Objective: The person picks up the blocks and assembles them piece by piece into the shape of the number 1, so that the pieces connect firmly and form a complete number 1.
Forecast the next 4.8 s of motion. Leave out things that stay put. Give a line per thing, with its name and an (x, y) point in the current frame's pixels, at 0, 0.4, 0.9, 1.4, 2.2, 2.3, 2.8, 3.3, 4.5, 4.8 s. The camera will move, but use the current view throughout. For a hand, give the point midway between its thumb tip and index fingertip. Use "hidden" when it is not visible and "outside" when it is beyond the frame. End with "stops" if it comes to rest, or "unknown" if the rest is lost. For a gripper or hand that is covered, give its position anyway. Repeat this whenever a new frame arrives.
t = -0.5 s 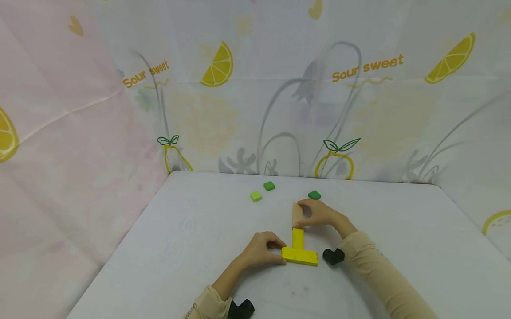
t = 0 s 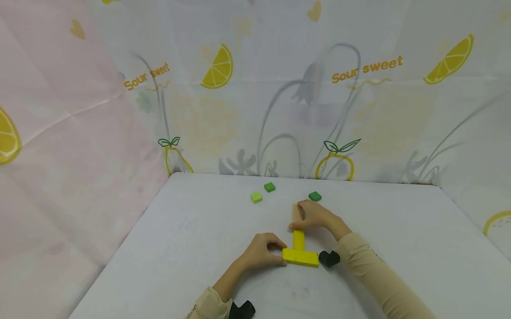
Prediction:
right hand: (291, 216) (289, 216) (290, 216) (292, 215) (297, 219) (297, 219) (297, 220) (297, 219) (313, 196) (313, 196)

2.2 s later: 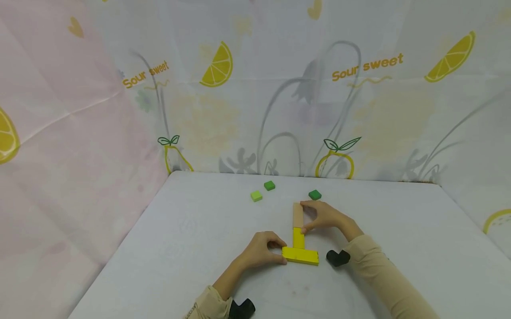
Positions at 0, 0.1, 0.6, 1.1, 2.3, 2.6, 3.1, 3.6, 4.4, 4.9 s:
dark green small block: (315, 194) (315, 194) (315, 194) (315, 194) (315, 194) (315, 194) (314, 195) (314, 195) (304, 197) (300, 199)
right hand: (297, 217) (297, 218) (297, 218) (297, 217) (313, 194) (313, 194) (308, 195) (309, 196) (303, 199) (298, 201)

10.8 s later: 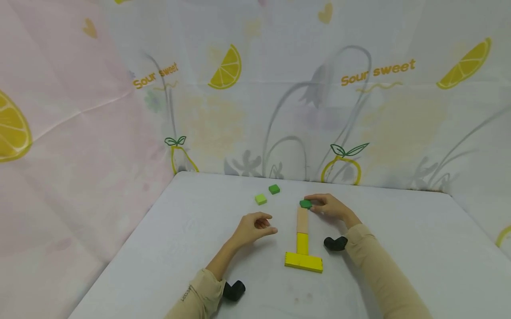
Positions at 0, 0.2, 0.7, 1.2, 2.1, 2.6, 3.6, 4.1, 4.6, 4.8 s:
lime green small block: (260, 198) (260, 198) (260, 198) (260, 199) (268, 201) (282, 202) (289, 202) (294, 202) stops
left hand: (270, 226) (259, 212) (251, 200) (253, 198) (262, 202) (276, 202) (283, 203) (288, 203) stops

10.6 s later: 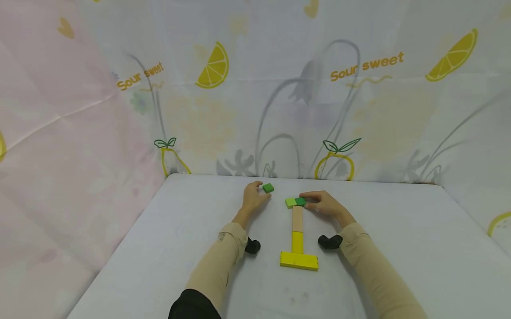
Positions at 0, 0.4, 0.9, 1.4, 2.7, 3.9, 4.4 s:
medium green small block: (268, 188) (268, 187) (268, 187) (270, 191) (280, 203) stops
left hand: (263, 188) (264, 187) (262, 189) (264, 193) (273, 204) stops

